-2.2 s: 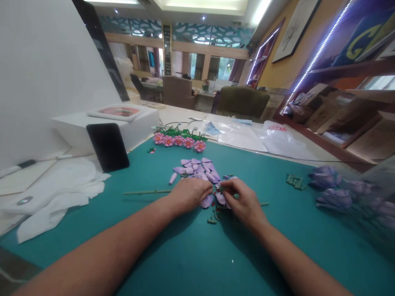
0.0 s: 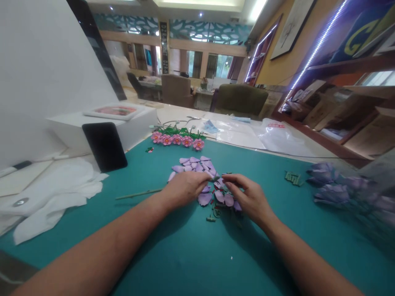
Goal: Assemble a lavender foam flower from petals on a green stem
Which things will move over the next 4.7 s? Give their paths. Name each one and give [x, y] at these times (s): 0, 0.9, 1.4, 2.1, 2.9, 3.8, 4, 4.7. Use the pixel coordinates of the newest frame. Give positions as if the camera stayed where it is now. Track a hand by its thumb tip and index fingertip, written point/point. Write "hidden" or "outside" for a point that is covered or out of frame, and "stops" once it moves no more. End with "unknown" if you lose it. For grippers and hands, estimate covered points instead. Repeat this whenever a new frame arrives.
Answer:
left hand: [207, 182]/[210, 182] [202, 176]/[205, 176] [204, 180]/[208, 180] [210, 191]/[211, 193] [210, 185]/[204, 190] [213, 187]/[206, 192] stops
right hand: [227, 184]/[221, 180] [217, 203]/[212, 208] [218, 203]/[220, 210] [218, 203]/[219, 208] [234, 180]/[233, 177] [224, 183]/[225, 184] stops

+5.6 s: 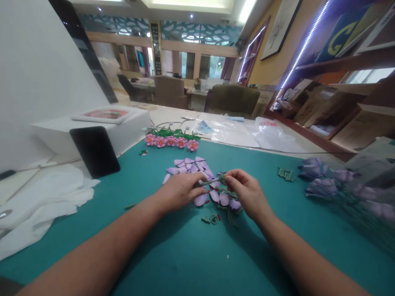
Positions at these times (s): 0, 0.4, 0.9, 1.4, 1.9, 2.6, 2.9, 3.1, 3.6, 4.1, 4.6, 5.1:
long green stem with sepals: [209, 182] [208, 180] [208, 177] [212, 182] [206, 170] stops
pale lavender petal: [224, 199] [224, 199] [224, 199] [224, 199] [224, 199] [224, 199] [224, 199] [224, 199] [225, 199] [228, 194] [236, 190] [221, 196]
left hand: [206, 190]/[207, 185] [202, 186]/[205, 190] [203, 185]/[208, 179] [207, 189]/[211, 188] [202, 179]/[204, 172] [204, 180]/[204, 174] [203, 180]/[204, 174] [203, 180]/[204, 174] [202, 180]/[205, 175] [202, 181]/[205, 174] [201, 180]/[204, 173] [200, 178]/[203, 173]
right hand: [224, 177]/[224, 180] [231, 171]/[230, 172] [226, 174]/[227, 177] [222, 176]/[216, 178] [241, 173]/[239, 174] [244, 185]/[242, 186] [250, 183]/[244, 183] [241, 186]/[237, 187] [233, 199]/[227, 202] [233, 193]/[228, 188] [241, 190]/[235, 185] [239, 191]/[233, 190]

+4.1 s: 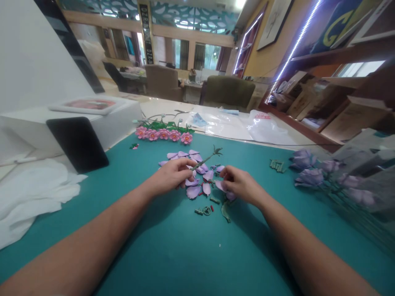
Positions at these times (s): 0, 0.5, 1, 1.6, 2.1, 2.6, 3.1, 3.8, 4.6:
long green stem with sepals: [200, 164] [199, 164] [198, 163] [177, 139] [171, 135] [172, 137] [161, 147] [175, 155] [174, 156]
pale lavender petal: [220, 186] [229, 182] [213, 188] [213, 188] [213, 188] [213, 188] [213, 188] [213, 188] hidden
lavender flower bud: [157, 172] [157, 172] [157, 172] [157, 172] [157, 172] [153, 187] [144, 212] stops
left hand: [194, 174]/[197, 167] [193, 172]/[197, 166] [192, 171]/[196, 166] [171, 155]/[176, 146] [165, 150]/[170, 140] [168, 153]/[173, 145] [158, 156]/[161, 157] [172, 169]/[170, 166] [174, 162]/[174, 164]
right hand: [226, 185]/[221, 181] [233, 182]/[228, 177] [232, 183]/[226, 182] [182, 209]/[171, 212] [188, 191]/[183, 192] [176, 190]/[170, 180] [213, 179]/[204, 179] [219, 177]/[212, 176] [207, 179]/[199, 175]

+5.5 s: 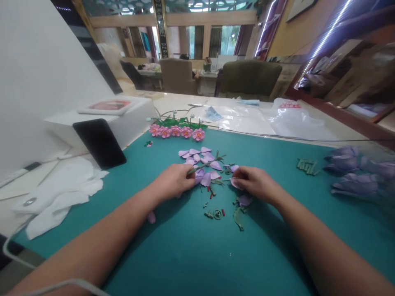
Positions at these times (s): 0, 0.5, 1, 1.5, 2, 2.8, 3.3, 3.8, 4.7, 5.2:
long green stem with sepals: [201, 167] [194, 162] [198, 163] [196, 162] [197, 159] [197, 160] [195, 160] [194, 160] [197, 161] [166, 199]
pale lavender petal: [236, 183] [231, 178] [231, 178] [231, 178] [231, 178] [233, 183] [246, 178] [248, 179] [253, 181] [253, 181]
small green ring piece: [217, 215] [217, 215] [217, 215] [217, 215] [217, 215] [217, 215] [217, 215] [217, 215] [211, 212] [206, 210]
left hand: [195, 181]/[191, 184] [190, 174]/[187, 177] [195, 173]/[190, 177] [195, 171]/[189, 174] [194, 170]/[188, 175] [194, 170]/[190, 175] [193, 169]/[188, 174] [191, 169]/[187, 174] [194, 170]/[191, 175] [166, 211]/[152, 220]
right hand: [235, 182]/[235, 183] [248, 193]/[243, 186] [244, 186]/[244, 188] [268, 176]/[260, 176] [254, 178]/[251, 180] [236, 180]/[232, 177] [249, 176]/[244, 178] [244, 200]/[241, 202] [212, 211]/[211, 214] [211, 224]/[211, 219]

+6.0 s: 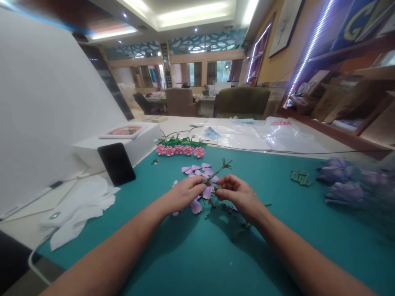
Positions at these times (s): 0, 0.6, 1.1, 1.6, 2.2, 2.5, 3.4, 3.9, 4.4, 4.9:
long green stem with sepals: [210, 178] [207, 181] [199, 188] [202, 182] [206, 185] [207, 186] [204, 186] [204, 187] [203, 183] [201, 181]
small green ring piece: [215, 189] [212, 192] [212, 191] [211, 192] [208, 197] [207, 197] hidden hidden hidden hidden
left hand: [206, 186]/[209, 192] [202, 188]/[198, 196] [196, 195]/[190, 202] [202, 190]/[195, 196] [205, 195]/[199, 198] [206, 194]/[199, 199] [203, 194]/[197, 198] [202, 194]/[198, 199] [202, 191]/[197, 196] [200, 190]/[196, 194]
right hand: [215, 191]/[218, 185] [212, 193]/[211, 189] [211, 192]/[209, 188] [210, 193]/[211, 191] [207, 198]/[210, 195] [206, 198]/[209, 197] [227, 204]/[228, 206] [225, 203]/[220, 206] [220, 200]/[206, 193] [221, 198]/[213, 199]

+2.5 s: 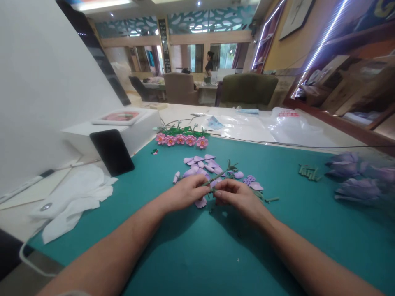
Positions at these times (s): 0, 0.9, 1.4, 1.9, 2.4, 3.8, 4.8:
long green stem with sepals: [214, 180] [209, 179] [210, 180] [208, 176] [206, 174] [209, 172] [213, 173]
small green ring piece: [214, 192] hidden hidden hidden hidden [229, 199] [229, 199]
left hand: [212, 188]/[204, 193] [209, 188]/[201, 192] [208, 188]/[203, 193] [208, 185]/[202, 190] stops
right hand: [213, 193]/[215, 192] [233, 198]/[234, 201] [231, 197]/[225, 200] [225, 194]/[210, 186] [226, 191]/[217, 193] [245, 184]/[241, 184] [222, 187]/[225, 186]

